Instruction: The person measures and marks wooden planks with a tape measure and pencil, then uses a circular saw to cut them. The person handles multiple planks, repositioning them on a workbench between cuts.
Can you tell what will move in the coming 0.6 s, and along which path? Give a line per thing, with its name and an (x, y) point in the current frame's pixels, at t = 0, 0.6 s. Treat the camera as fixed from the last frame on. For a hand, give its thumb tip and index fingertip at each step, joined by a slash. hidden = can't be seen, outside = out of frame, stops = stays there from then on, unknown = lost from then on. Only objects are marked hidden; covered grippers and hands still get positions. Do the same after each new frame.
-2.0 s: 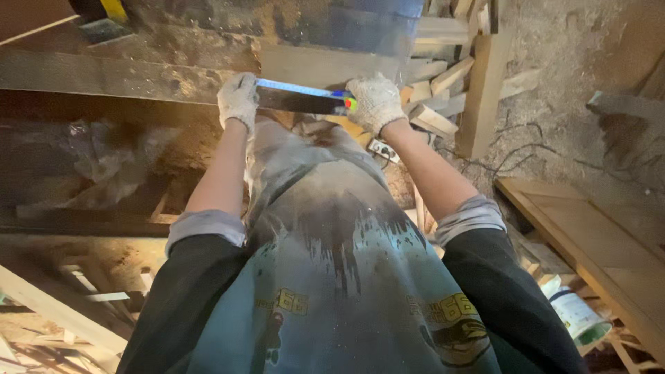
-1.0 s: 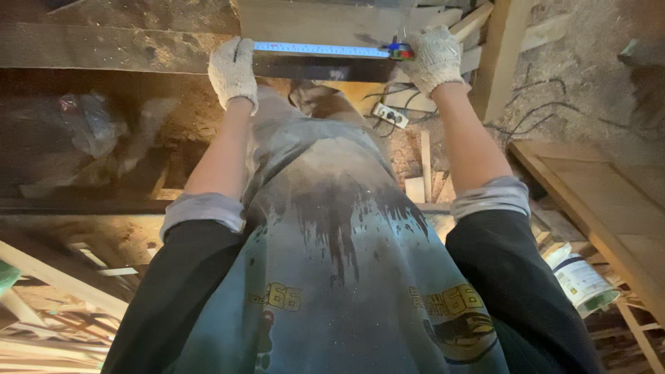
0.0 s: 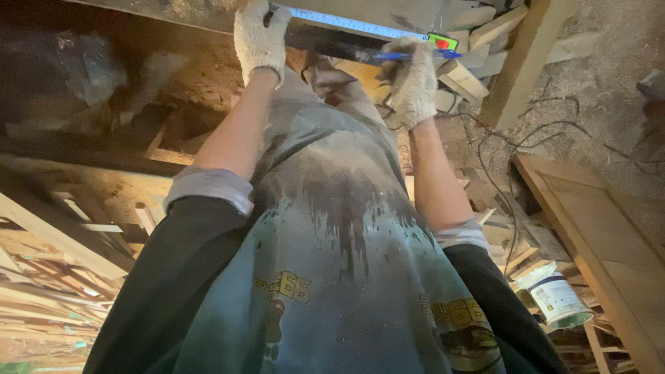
blue pen: (421, 54) (407, 51)
right hand: (420, 47)/(404, 48) (378, 42)/(381, 35)

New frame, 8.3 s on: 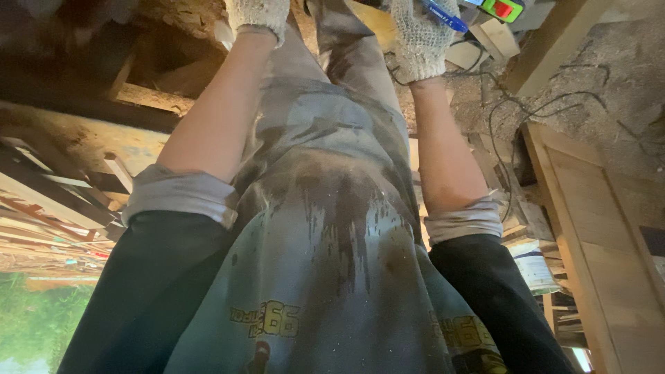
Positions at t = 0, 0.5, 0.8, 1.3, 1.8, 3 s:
green and black tape measure: hidden hidden hidden (467, 35) (351, 57) outside
blue pen: (445, 15) (446, 14) (500, 37) (475, 39) hidden (380, 146)
right hand: (406, 17)/outside (404, 12)/outside (472, 10)/outside (467, 51)/(477, 32) (347, 95)/(352, 76) (370, 147)/(364, 147)

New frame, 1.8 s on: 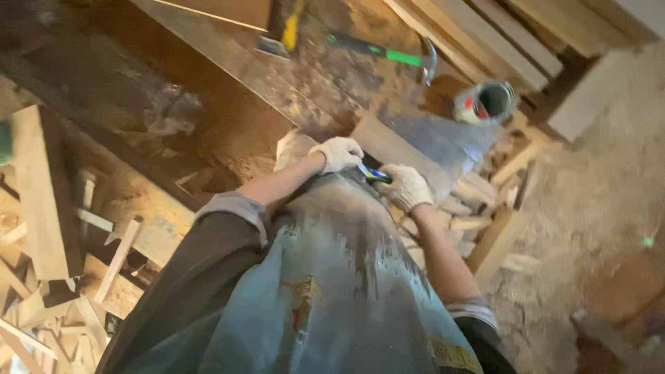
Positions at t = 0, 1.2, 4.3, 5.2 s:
green and black tape measure: (378, 177) (389, 53) stops
blue pen: hidden (382, 257) (461, 176) (435, 247)
try square with yellow blade: (289, 31) (352, 80) (461, 152) (466, 222)
short brownish wooden plank: (400, 154) (400, 154) hidden (490, 157)
left hand: (356, 162)/(359, 157) (341, 110)/(343, 94) (429, 156)/(461, 146) (438, 111)/(437, 102)
right hand: (377, 184)/(381, 178) (375, 254)/(370, 255) (455, 163)/(452, 166) (431, 233)/(431, 225)

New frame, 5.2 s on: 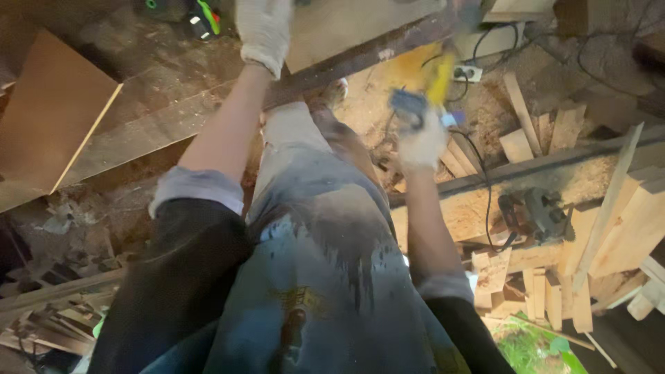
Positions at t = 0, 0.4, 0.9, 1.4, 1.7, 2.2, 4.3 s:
blue pen: (449, 119) (450, 193) (438, 205) (439, 196) (436, 184) (422, 119) (410, 54)
try square with yellow blade: (439, 80) (451, 169) (452, 189) (452, 177) (454, 161) (433, 87) (405, 37)
short brownish wooden plank: (359, 23) (400, 44) (375, 14) outside stops
short pale wooden plank: hidden hidden (391, 43) (407, 36) (407, 37) (420, 52) hidden
left hand: (290, 12)/(279, 5) (362, 72)/outside (316, 16)/outside (370, 75)/(366, 7) (369, 80)/(364, 14) (375, 78)/(372, 18) (364, 88)/(376, 40)
right hand: (431, 113)/(423, 105) (440, 180)/(442, 176) (428, 196)/(430, 192) (429, 187)/(428, 182) (429, 172)/(429, 168) (410, 114)/(408, 111) (391, 53)/(390, 40)

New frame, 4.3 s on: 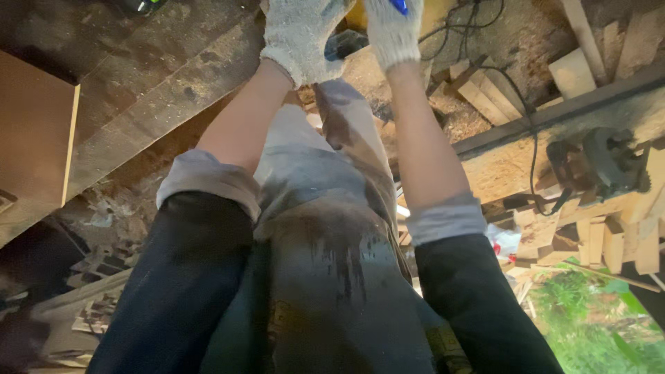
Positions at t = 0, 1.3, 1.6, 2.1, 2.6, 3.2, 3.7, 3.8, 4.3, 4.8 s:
blue pen: (399, 6) (238, 39) stops
try square with yellow blade: (354, 21) (152, 111) (172, 114) (170, 100) (170, 100) (170, 100) (170, 100) (170, 100) (170, 100) hidden
red and grey circular saw: (600, 164) (600, 164) (600, 164) (600, 164) (600, 164) (600, 164) (559, 170) (561, 170) (561, 190) (444, 69)
left hand: (341, 64)/(348, 3) (207, 102)/(183, 80) (226, 98)/(192, 72) (338, 73)/(307, 8) (332, 53)/outside outside outside outside outside outside
right hand: (374, 10)/outside (246, 63)/(257, 21) (384, 142)/(391, 131) (392, 183)/(394, 171) (418, 162)/(414, 157) (492, 160)/(498, 157) (500, 150)/(505, 152) (501, 148)/(508, 150) (588, 186)/(583, 182) (467, 100)/(469, 86)

